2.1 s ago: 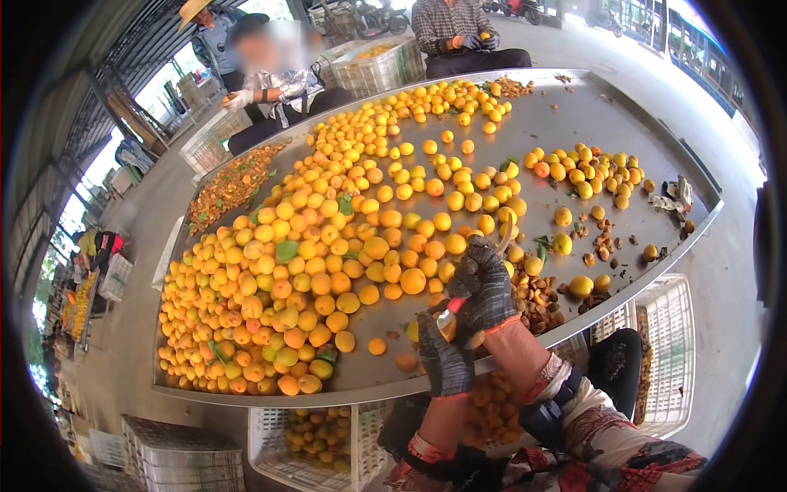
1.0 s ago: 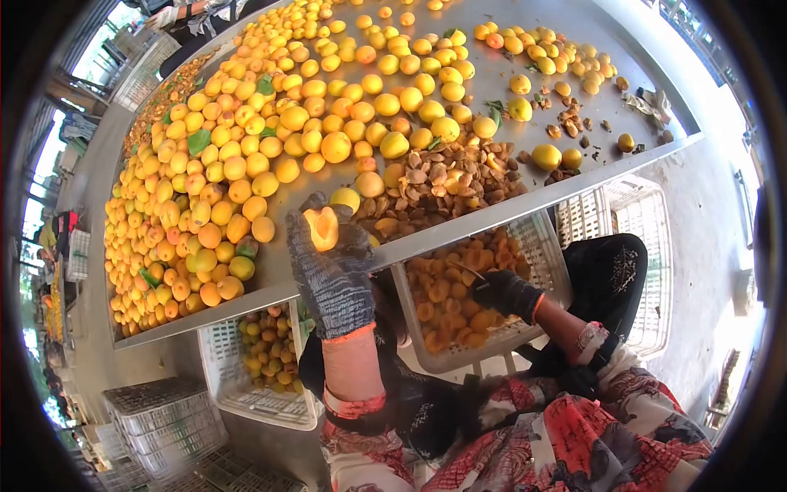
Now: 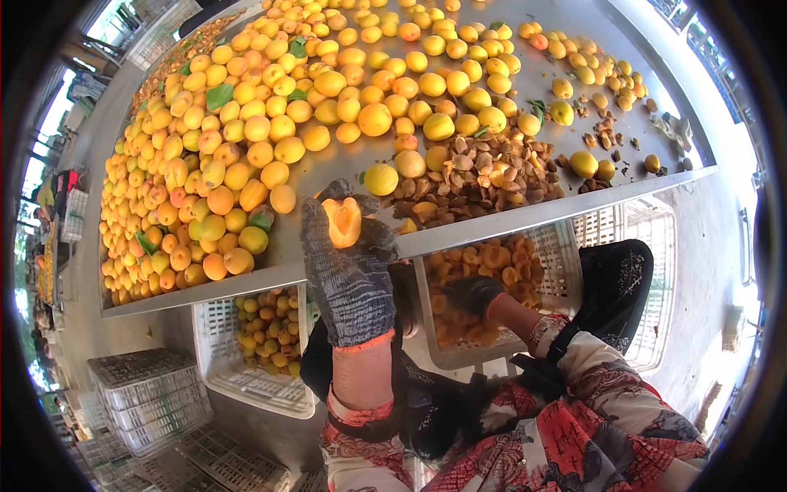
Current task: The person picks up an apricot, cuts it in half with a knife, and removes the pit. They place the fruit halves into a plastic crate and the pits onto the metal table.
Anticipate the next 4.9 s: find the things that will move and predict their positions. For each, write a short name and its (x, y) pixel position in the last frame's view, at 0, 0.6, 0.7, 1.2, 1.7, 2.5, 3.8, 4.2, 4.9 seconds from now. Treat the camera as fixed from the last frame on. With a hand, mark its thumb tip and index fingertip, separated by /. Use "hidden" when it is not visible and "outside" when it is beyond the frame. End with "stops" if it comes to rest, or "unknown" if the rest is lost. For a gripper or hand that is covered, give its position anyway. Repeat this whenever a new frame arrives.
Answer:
curved knife with red handle: hidden hidden hidden hidden (558, 264) (591, 159) (434, 89) (380, 131) (394, 149)
orange apricot half: (342, 221) (333, 229) (332, 229) (379, 228) hidden hidden hidden hidden hidden
orange apricot: hidden hidden hidden hidden hidden hidden (342, 136) (340, 146) (376, 153)
left hand: (298, 209)/(336, 187) (288, 214)/(330, 193) (287, 215)/(330, 192) (376, 213)/(384, 197) (538, 287)/(532, 251) (454, 141)/(462, 134) (332, 153)/(346, 136) (320, 162)/(346, 146) (357, 159)/(371, 148)
right hand: (451, 295)/(445, 290) (456, 302)/(454, 295) (455, 301)/(451, 294) (454, 289)/(448, 286) (541, 288)/(535, 284) (592, 191)/(584, 171) (447, 127)/(434, 79) (409, 183)/(393, 136) (430, 205)/(410, 161)

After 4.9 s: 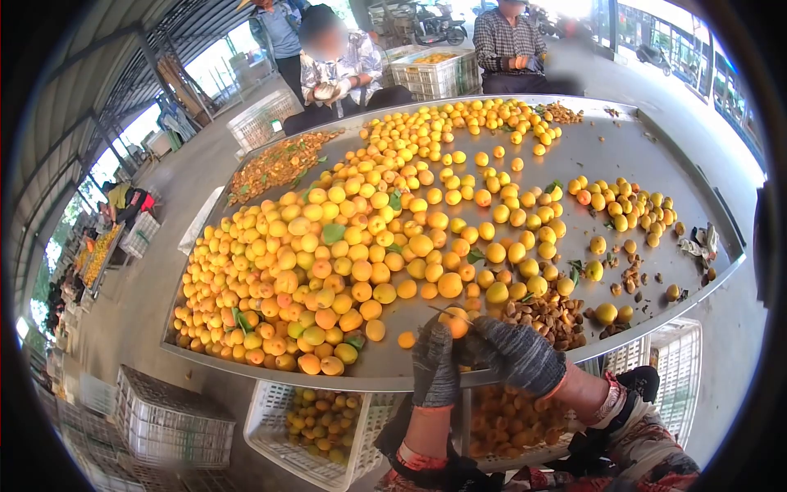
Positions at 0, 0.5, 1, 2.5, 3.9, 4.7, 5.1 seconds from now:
curved knife with red handle: (465, 321) (458, 313) hidden hidden (540, 327) (585, 268) (563, 288)
orange apricot: (454, 322) (453, 312) (465, 316) hidden (467, 319) (492, 334) (488, 336)
left hand: (443, 327)/(450, 316) (449, 324)/(444, 309) (462, 322)/(457, 307) (486, 336)/(485, 316) (444, 315)/(464, 308) (474, 319)/(494, 316) (496, 339)/(475, 317)
right hand: (481, 358)/(473, 330) (460, 348)/(454, 324) (486, 339)/(478, 321) (505, 338)/(503, 306) (518, 358)/(525, 327) (575, 267)/(564, 264) (530, 287)/(534, 271)

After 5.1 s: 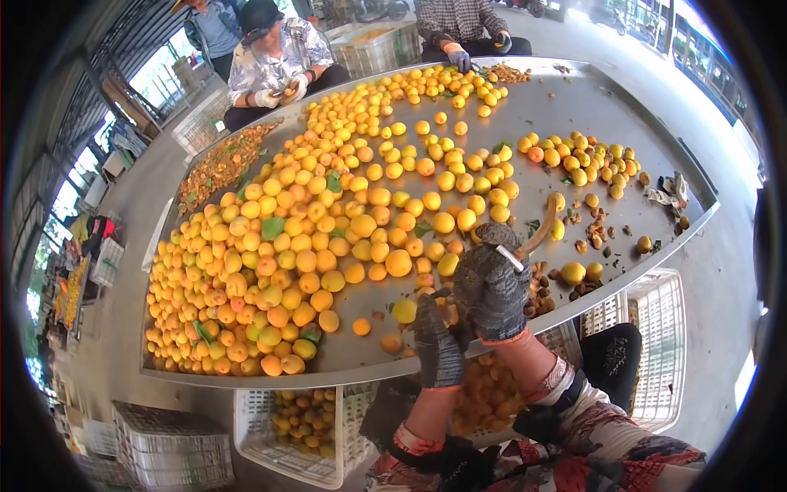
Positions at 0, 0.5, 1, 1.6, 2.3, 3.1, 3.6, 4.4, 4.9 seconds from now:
curved knife with red handle: (516, 255) (487, 245) (467, 258) (469, 281) (487, 279) (327, 282) (279, 316) (391, 311) (402, 332)
orange apricot: hidden hidden hidden hidden hidden hidden (277, 317) (349, 330) (380, 327)
left hand: (454, 315)/(428, 294) (435, 297)/(441, 297) (412, 292)/(427, 288) (413, 296)/(428, 292) (499, 325)/(496, 310) (334, 331)/(344, 318) (316, 347)/(316, 339) (340, 341)/(342, 308) (374, 339)/(371, 310)
right hand: (478, 257)/(481, 239) (482, 230)/(476, 217) (451, 276)/(445, 270) (455, 313)/(449, 288) (479, 304)/(474, 276) (328, 304)/(325, 285) (288, 324)/(267, 297) (414, 342)/(395, 309) (414, 366)/(404, 336)

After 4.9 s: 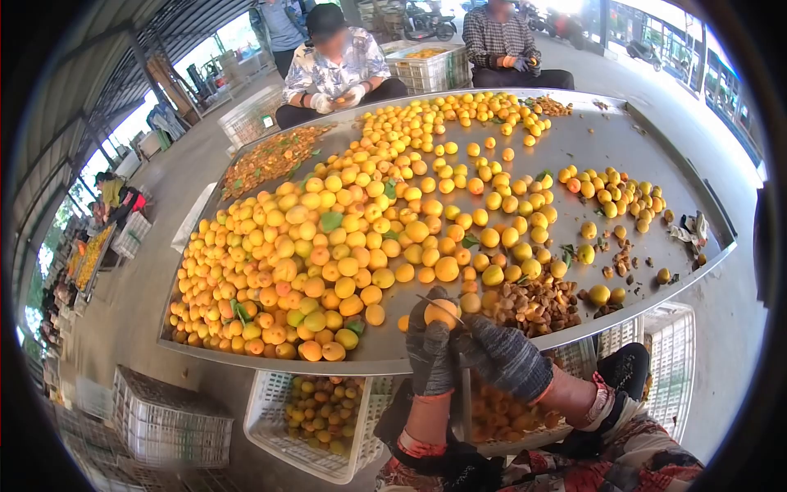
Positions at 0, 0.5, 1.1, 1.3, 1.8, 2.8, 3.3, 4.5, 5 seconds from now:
curved knife with red handle: (460, 321) (453, 311) (471, 308) (476, 307) (471, 309) (467, 305) (496, 298) (545, 287) (533, 299)
orange apricot: (441, 314) (434, 303) (460, 301) (459, 302) (461, 300) (463, 302) (483, 314) (516, 295) (502, 295)
left hand: (438, 323)/(433, 299) (432, 309)/(439, 296) (440, 303)/(458, 297) (464, 303)/(463, 297) (447, 302)/(460, 299) (457, 301)/(460, 300) (475, 314)/(476, 304) (504, 304)/(504, 287) (494, 295)/(494, 280)
right hand: (467, 353)/(461, 324) (472, 342)/(458, 319) (481, 337)/(476, 308) (487, 340)/(474, 313) (479, 335)/(478, 313) (477, 341)/(469, 320) (492, 336)/(482, 296) (520, 312)/(526, 284) (520, 314)/(515, 302)

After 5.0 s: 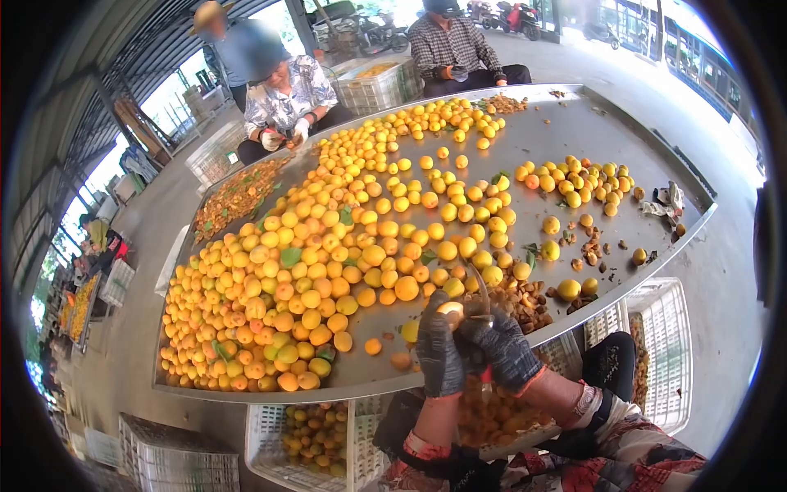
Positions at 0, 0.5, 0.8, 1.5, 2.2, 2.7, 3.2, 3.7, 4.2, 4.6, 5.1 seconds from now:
curved knife with red handle: (484, 311) (530, 258) (520, 274) (496, 268) (503, 244) (459, 329) (497, 288) (365, 316) (329, 285) (337, 251) (347, 280)
orange apricot: (450, 312) (453, 332) (454, 332) (461, 334) (450, 325) (447, 320) hidden hidden hidden hidden hidden
left hand: (439, 315)/(442, 298) (428, 316)/(447, 313) (431, 317)/(447, 313) (462, 325)/(447, 312) (428, 304)/(443, 311) (429, 301)/(454, 308) (485, 333)/(483, 322) (344, 356)/(360, 345) (280, 386)/(288, 375) (322, 346)/(315, 339) (354, 327)/(342, 318)
right hand: (471, 328)/(467, 316) (512, 266)/(503, 263) (472, 288)/(478, 270) (464, 288)/(463, 276) (494, 239)/(489, 235) (461, 349)/(448, 323) (501, 307)/(494, 282) (369, 337)/(368, 323) (335, 301)/(334, 290) (341, 264)/(336, 253) (367, 282)/(343, 277)

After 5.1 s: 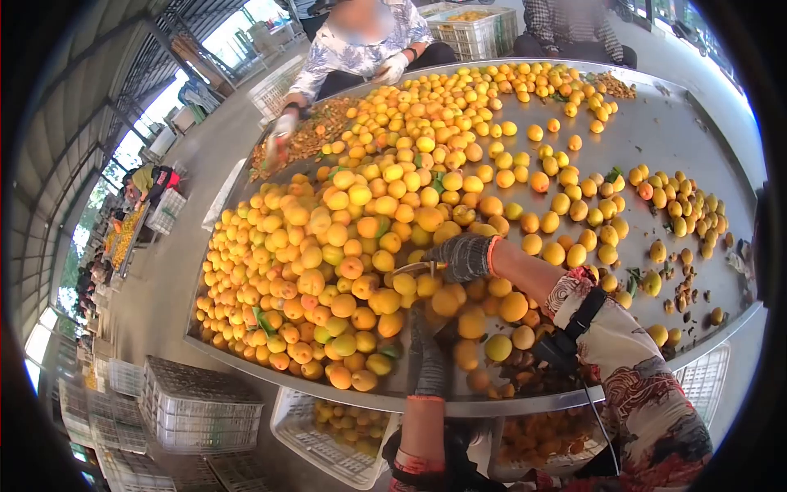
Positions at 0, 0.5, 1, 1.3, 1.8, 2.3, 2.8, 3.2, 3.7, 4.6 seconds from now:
curved knife with red handle: (430, 264) (497, 268) (461, 293) (492, 275) (562, 302) (561, 343) (529, 353) (538, 351) (529, 349) (533, 341)
large yellow-orange apricot: hidden hidden hidden (474, 306) (495, 328) (502, 331) (503, 334) (515, 348) (517, 341) (519, 339)
left hand: (430, 328)/(415, 310) (429, 305)/(446, 291) (427, 309)/(449, 293) (478, 318)/(461, 294) (497, 341)/(490, 312) (493, 345)/(504, 311) (490, 350)/(507, 314) (508, 367)/(509, 330) (505, 348)/(536, 322) (517, 348)/(517, 325)
right hand: (455, 273)/(425, 260) (508, 290)/(498, 264) (482, 304)/(465, 280) (485, 312)/(486, 289) (566, 334)/(564, 307) (565, 372)/(566, 344) (529, 385)/(532, 364) (543, 383)/(543, 353) (525, 385)/(531, 354) (534, 385)/(538, 345)

